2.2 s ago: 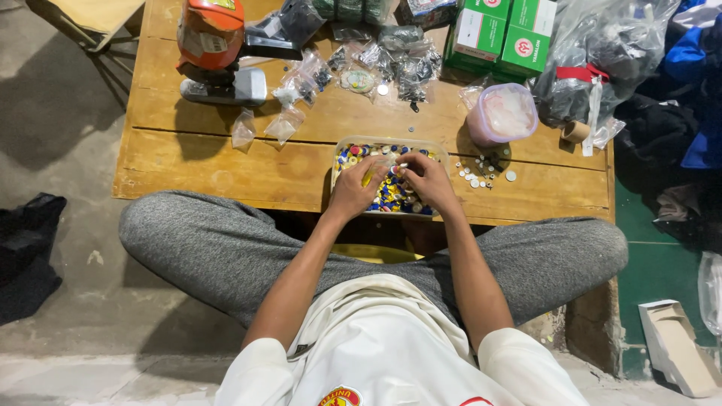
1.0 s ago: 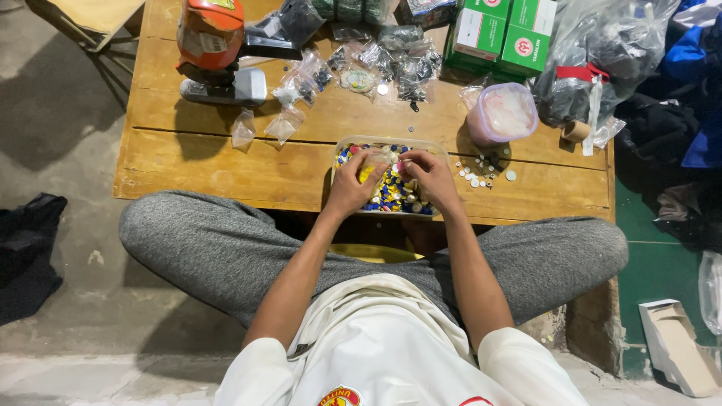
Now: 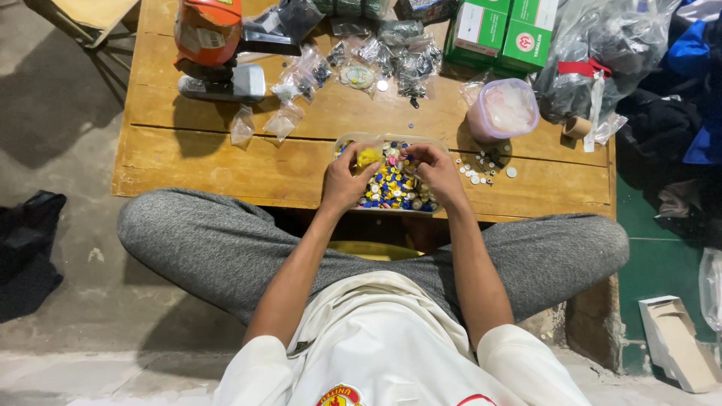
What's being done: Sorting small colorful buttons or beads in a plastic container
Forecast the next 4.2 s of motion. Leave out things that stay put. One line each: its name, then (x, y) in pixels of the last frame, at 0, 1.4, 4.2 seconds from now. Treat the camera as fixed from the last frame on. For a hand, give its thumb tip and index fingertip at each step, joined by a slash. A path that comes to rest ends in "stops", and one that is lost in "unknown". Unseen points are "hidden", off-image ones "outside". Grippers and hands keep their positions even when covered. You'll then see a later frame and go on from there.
left hand: (380, 165)/(370, 145) (387, 164)/(383, 149) (390, 176)/(384, 157)
right hand: (417, 171)/(403, 148) (398, 163)/(399, 154) (485, 304)/(475, 384)

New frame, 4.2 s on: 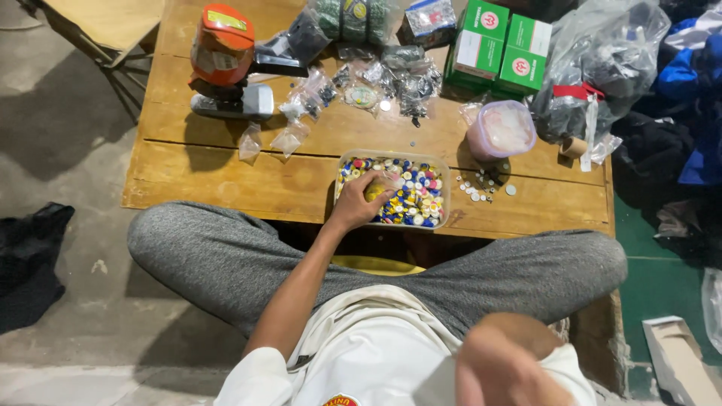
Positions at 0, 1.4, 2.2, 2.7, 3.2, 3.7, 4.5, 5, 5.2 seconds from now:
left hand: (393, 194)/(387, 176) (380, 184)/(373, 167) (378, 185)/(377, 168) (380, 186)/(377, 171) (380, 186)/(376, 171) (380, 186)/(379, 169) (395, 188)/(378, 173) (387, 180)/(377, 176) (384, 178)/(378, 180)
right hand: (484, 319)/(475, 399) (410, 183)/(400, 169) (403, 182)/(400, 169) (407, 189)/(404, 170) (402, 187)/(402, 175) (407, 189)/(403, 181) (412, 190)/(409, 183) stops

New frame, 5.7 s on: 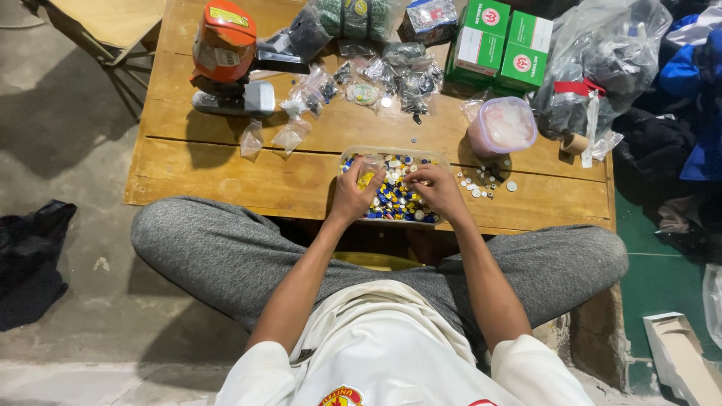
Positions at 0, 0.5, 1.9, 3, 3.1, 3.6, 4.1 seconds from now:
small clear bag of yellow buttons: (369, 174) (369, 174) (385, 189) (378, 173) (379, 173) (377, 173) (372, 175)
left hand: (387, 172)/(378, 168) (387, 171)/(377, 170) (400, 199)/(391, 178) (393, 184)/(381, 165) (391, 182)/(380, 165) (392, 180)/(384, 167) (390, 172)/(382, 170)
right hand: (409, 186)/(405, 179) (412, 182)/(407, 175) (403, 176)/(400, 169) (405, 177)/(402, 167) (408, 176)/(403, 165) (409, 173)/(410, 161) (407, 173)/(408, 167)

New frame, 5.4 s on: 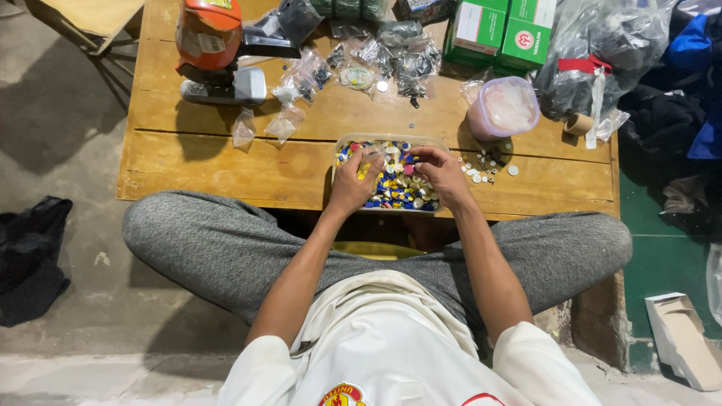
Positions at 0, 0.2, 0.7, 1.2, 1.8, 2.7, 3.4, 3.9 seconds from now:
small clear bag of yellow buttons: (369, 164) (369, 163) (379, 166) (384, 172) (377, 166) stops
left hand: (383, 160)/(378, 155) (383, 161)/(378, 156) (391, 170)/(384, 158) (396, 179)/(390, 163) (392, 170)/(384, 163) stops
right hand: (414, 166)/(411, 149) (414, 161)/(411, 148) (407, 168)/(399, 155) (399, 166)/(399, 158) (403, 164)/(404, 150) (418, 165)/(401, 151) (417, 167)/(398, 150) (411, 164)/(400, 148)

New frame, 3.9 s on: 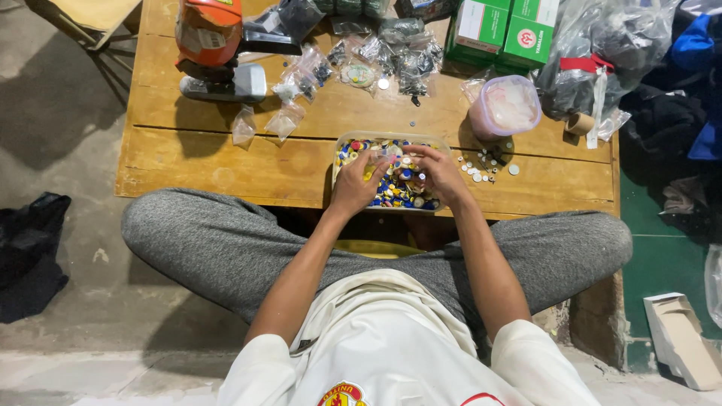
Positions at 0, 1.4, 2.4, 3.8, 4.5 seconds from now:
left hand: (390, 164)/(382, 162) (395, 179)/(392, 165) (379, 165)/(366, 141) (386, 166)/(375, 150) (373, 155)/(376, 155)
right hand: (412, 163)/(401, 147) (402, 164)/(402, 151) (398, 188)/(394, 167) (409, 166)/(406, 154) (411, 161)/(410, 151)

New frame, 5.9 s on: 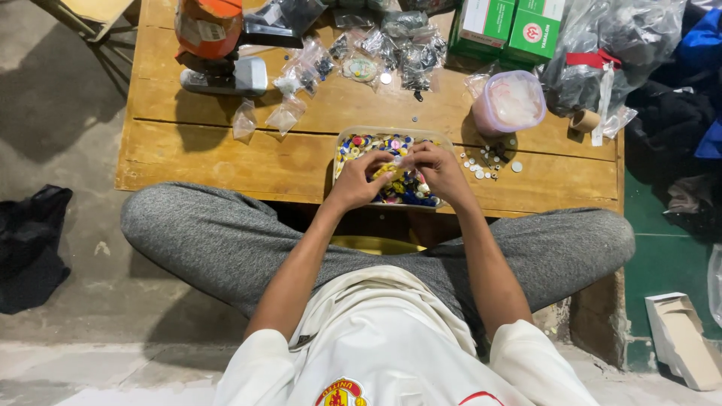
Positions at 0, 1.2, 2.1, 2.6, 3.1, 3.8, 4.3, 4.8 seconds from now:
small clear bag of yellow buttons: (386, 169) (384, 170) (378, 161) (384, 173) (381, 170) (370, 160) (370, 161) (379, 170)
left hand: (392, 175)/(397, 158) (387, 176)/(396, 157) (392, 172)/(385, 149) (394, 184)/(398, 164) (398, 186)/(395, 163) (389, 158)/(379, 149) (391, 161)/(383, 152) (397, 176)/(388, 159)
right hand: (413, 162)/(402, 164) (397, 172)/(400, 165) (417, 154)/(412, 147) (403, 175)/(396, 169) (427, 149)/(422, 153) (400, 178)/(400, 173) (409, 170)/(405, 162) (409, 157)/(410, 151)

